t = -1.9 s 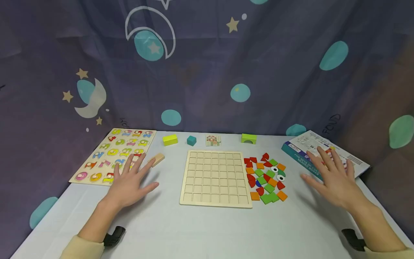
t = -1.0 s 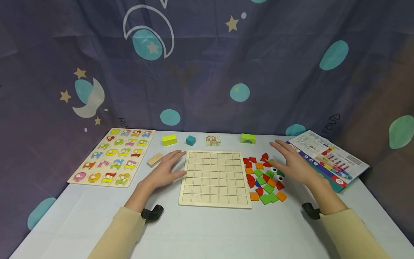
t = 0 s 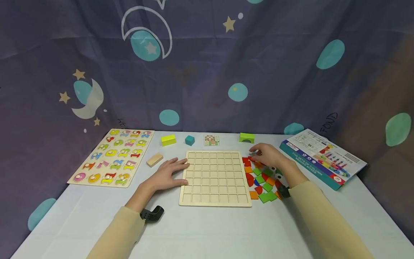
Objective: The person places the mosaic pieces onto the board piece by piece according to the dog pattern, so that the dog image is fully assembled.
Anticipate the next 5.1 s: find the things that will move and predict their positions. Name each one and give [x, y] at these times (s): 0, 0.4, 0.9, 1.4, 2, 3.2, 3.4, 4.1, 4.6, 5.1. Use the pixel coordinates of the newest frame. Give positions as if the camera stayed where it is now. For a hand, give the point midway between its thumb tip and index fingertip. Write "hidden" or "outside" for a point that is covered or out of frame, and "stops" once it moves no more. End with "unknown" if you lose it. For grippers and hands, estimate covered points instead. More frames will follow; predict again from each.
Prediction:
red quarter-circle mosaic piece: [252, 158] [251, 158] [251, 156] [243, 150] [216, 154] [199, 155] stops
right hand: [256, 156] [256, 160] [255, 159] [245, 152] [222, 152] [204, 154] [204, 155] [207, 152] [223, 152] [247, 156]

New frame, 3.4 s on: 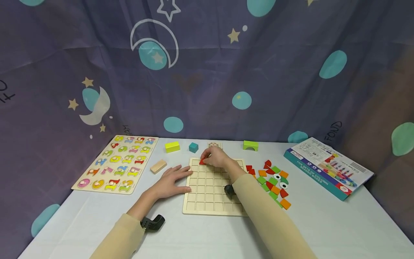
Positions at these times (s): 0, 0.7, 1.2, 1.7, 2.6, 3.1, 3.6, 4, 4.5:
orange square mosaic piece: [262, 173] [262, 173] [262, 173] [262, 173] [262, 173] [263, 173] [258, 169] [235, 163] [215, 162]
right hand: [207, 161] [211, 159] [227, 158] [251, 163] [266, 174] [266, 175] [262, 168] [239, 161] [220, 159]

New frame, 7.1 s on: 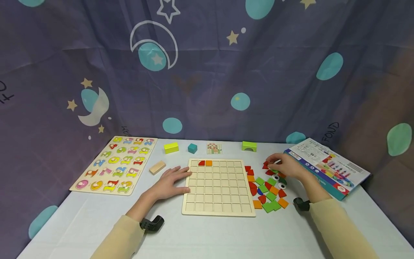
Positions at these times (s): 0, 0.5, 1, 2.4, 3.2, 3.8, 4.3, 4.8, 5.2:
red quarter-circle mosaic piece: [266, 163] [266, 163] [267, 163] [240, 159] [217, 163] stops
right hand: [273, 165] [278, 168] [275, 166] [245, 158] [222, 162] [220, 163] [221, 163] [229, 159] [241, 162]

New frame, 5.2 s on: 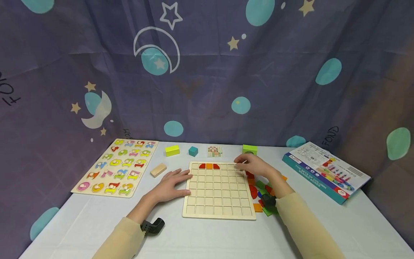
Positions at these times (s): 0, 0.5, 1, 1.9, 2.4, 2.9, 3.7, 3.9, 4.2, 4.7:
red quarter-circle mosaic piece: [250, 176] [250, 176] [250, 176] [250, 175] [250, 175] [243, 170] [203, 167] [198, 169] [194, 171] [194, 172]
right hand: [241, 165] [253, 172] [256, 174] [258, 177] [257, 176] [248, 168] [210, 165] [204, 167] [200, 169] [204, 168]

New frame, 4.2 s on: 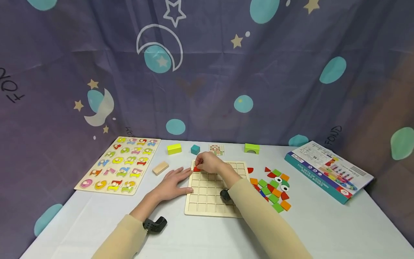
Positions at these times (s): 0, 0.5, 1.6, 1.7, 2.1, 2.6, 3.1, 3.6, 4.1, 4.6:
green square mosaic piece: [262, 183] [262, 183] [262, 183] [262, 183] [263, 183] [261, 181] [219, 175] [198, 175] stops
right hand: [202, 168] [206, 167] [266, 180] [267, 181] [267, 185] [264, 179] [223, 173] [202, 173] [201, 174] [207, 173]

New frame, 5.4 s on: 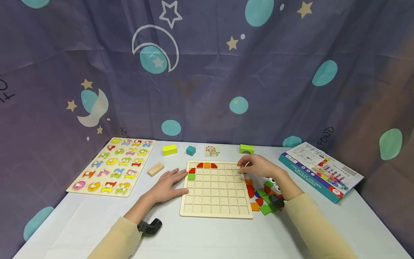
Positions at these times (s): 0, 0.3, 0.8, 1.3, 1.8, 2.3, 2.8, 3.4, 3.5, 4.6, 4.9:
red quarter-circle mosaic piece: [245, 171] [245, 171] [245, 171] [245, 171] [245, 171] [245, 171] [245, 171] [245, 171] [245, 171] [229, 173] [214, 177]
right hand: [245, 169] [259, 167] [274, 170] [275, 172] [272, 174] [272, 176] [271, 175] [253, 171] [251, 171] [234, 172] [219, 176]

